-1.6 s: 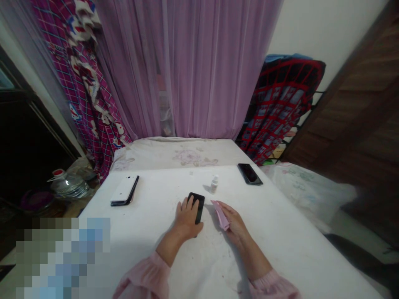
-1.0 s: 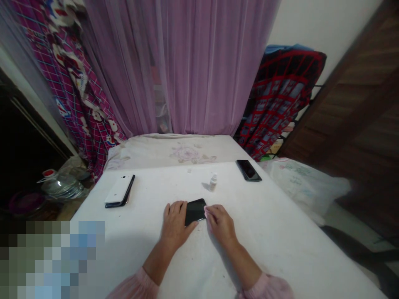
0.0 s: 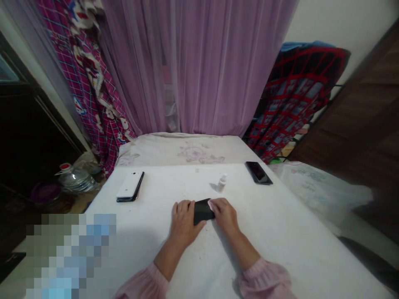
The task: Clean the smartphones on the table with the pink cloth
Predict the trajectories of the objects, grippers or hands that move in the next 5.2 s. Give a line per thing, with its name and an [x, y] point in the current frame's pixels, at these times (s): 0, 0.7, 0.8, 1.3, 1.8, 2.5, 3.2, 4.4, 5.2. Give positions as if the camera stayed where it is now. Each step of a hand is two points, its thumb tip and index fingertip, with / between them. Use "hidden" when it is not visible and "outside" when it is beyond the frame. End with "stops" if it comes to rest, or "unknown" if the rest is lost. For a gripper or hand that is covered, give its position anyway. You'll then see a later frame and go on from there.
pink cloth: [211, 204] [211, 204] [210, 201] [215, 212] [209, 198] [211, 221] [203, 196] [203, 201] [196, 208]
left hand: [202, 220]/[195, 203] [203, 220]/[196, 204] [203, 220]/[196, 203] [202, 220]/[196, 202] [201, 220]/[196, 203] [203, 231]/[191, 202] [198, 233]/[193, 203] [191, 224]/[185, 204] [190, 226]/[187, 205]
right hand: [212, 203]/[208, 203] [212, 205]/[208, 204] [209, 199]/[205, 200] [216, 212]/[211, 209] [211, 195]/[206, 194] [211, 217]/[206, 216] [201, 187]/[199, 188] [204, 202]/[200, 201] [201, 211]/[196, 208]

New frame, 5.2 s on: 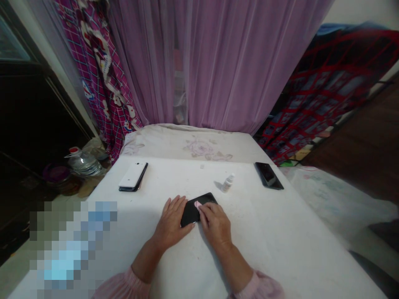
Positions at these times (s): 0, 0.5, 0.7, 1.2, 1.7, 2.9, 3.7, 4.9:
pink cloth: [198, 205] [199, 203] [210, 198] [210, 197] [207, 196] [206, 197] [199, 204] [214, 198]
right hand: [203, 210]/[197, 206] [205, 208]/[198, 202] [215, 200]/[210, 198] [214, 199]/[211, 197] [210, 198]/[208, 197] [209, 201]/[205, 198] [204, 208]/[200, 205] [221, 203]/[216, 198]

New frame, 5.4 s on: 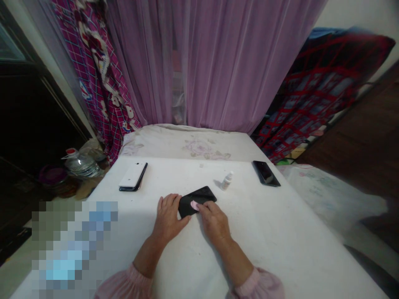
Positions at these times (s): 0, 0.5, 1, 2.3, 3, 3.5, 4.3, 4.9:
pink cloth: [195, 205] [194, 208] [207, 200] [210, 197] [197, 201] [206, 195] [195, 195] [196, 191]
right hand: [201, 209]/[196, 206] [199, 211]/[194, 210] [211, 203]/[206, 200] [212, 197]/[210, 198] [201, 203]/[196, 202] [208, 196]/[205, 197] [197, 195]/[195, 196] [197, 191]/[197, 193]

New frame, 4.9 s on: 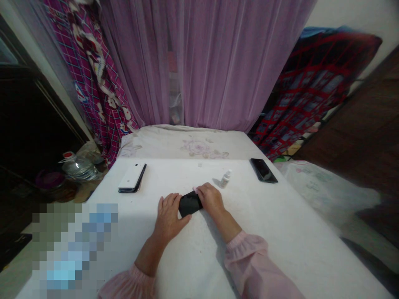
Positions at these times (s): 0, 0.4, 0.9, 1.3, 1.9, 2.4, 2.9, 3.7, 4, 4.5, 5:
pink cloth: [196, 190] [205, 189] [200, 208] [195, 201] [203, 196] [203, 192] [204, 190] [185, 196] [201, 186] [202, 189] [201, 193]
right hand: [197, 190]/[196, 193] [206, 188]/[207, 192] [200, 206]/[198, 212] [197, 201]/[195, 204] [204, 197]/[202, 198] [204, 191]/[203, 194] [204, 189]/[203, 193] [188, 196]/[187, 197] [201, 186]/[201, 189] [203, 190]/[201, 191] [204, 197]/[199, 194]

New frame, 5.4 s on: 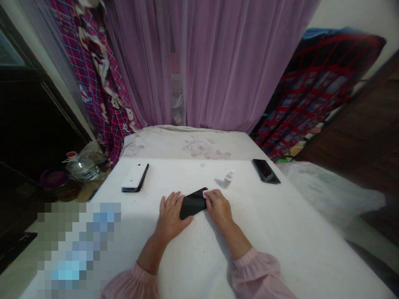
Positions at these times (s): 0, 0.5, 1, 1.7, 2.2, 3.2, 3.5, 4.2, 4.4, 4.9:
black smartphone: [194, 203] [194, 204] [199, 198] stops
pink cloth: [205, 194] [204, 196] [214, 194] [210, 194] [218, 195] [219, 195] [201, 200] [215, 190] [211, 191] [210, 186]
left hand: [188, 215]/[185, 197] [187, 216]/[184, 197] [190, 208]/[191, 191] stops
right hand: [208, 197]/[203, 194] [206, 199]/[201, 197] [218, 197]/[213, 195] [211, 197]/[207, 196] [221, 197]/[217, 198] [219, 197]/[216, 197] [203, 201]/[200, 201] [215, 192]/[212, 194] [212, 193]/[209, 194] [210, 186]/[208, 188]

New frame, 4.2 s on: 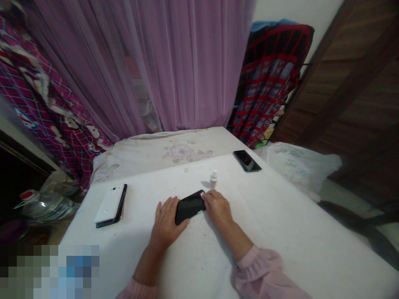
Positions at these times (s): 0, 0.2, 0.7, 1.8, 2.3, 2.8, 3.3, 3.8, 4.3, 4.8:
pink cloth: [203, 194] [200, 196] [198, 191] [209, 203] [203, 191] [212, 201] [188, 209] [204, 197] [201, 194] [177, 213]
left hand: [183, 218]/[179, 199] [183, 218]/[179, 199] [183, 218]/[179, 200] [184, 218]/[180, 200] [185, 218]/[179, 200] [184, 221]/[176, 199] [177, 223]/[172, 205] stops
right hand: [203, 196]/[202, 199] [201, 198]/[198, 200] [198, 192]/[196, 194] [211, 203]/[207, 204] [203, 191]/[203, 193] [214, 201]/[210, 202] [189, 211]/[186, 211] [204, 197]/[202, 200] [200, 195]/[199, 197] [178, 215]/[174, 217]

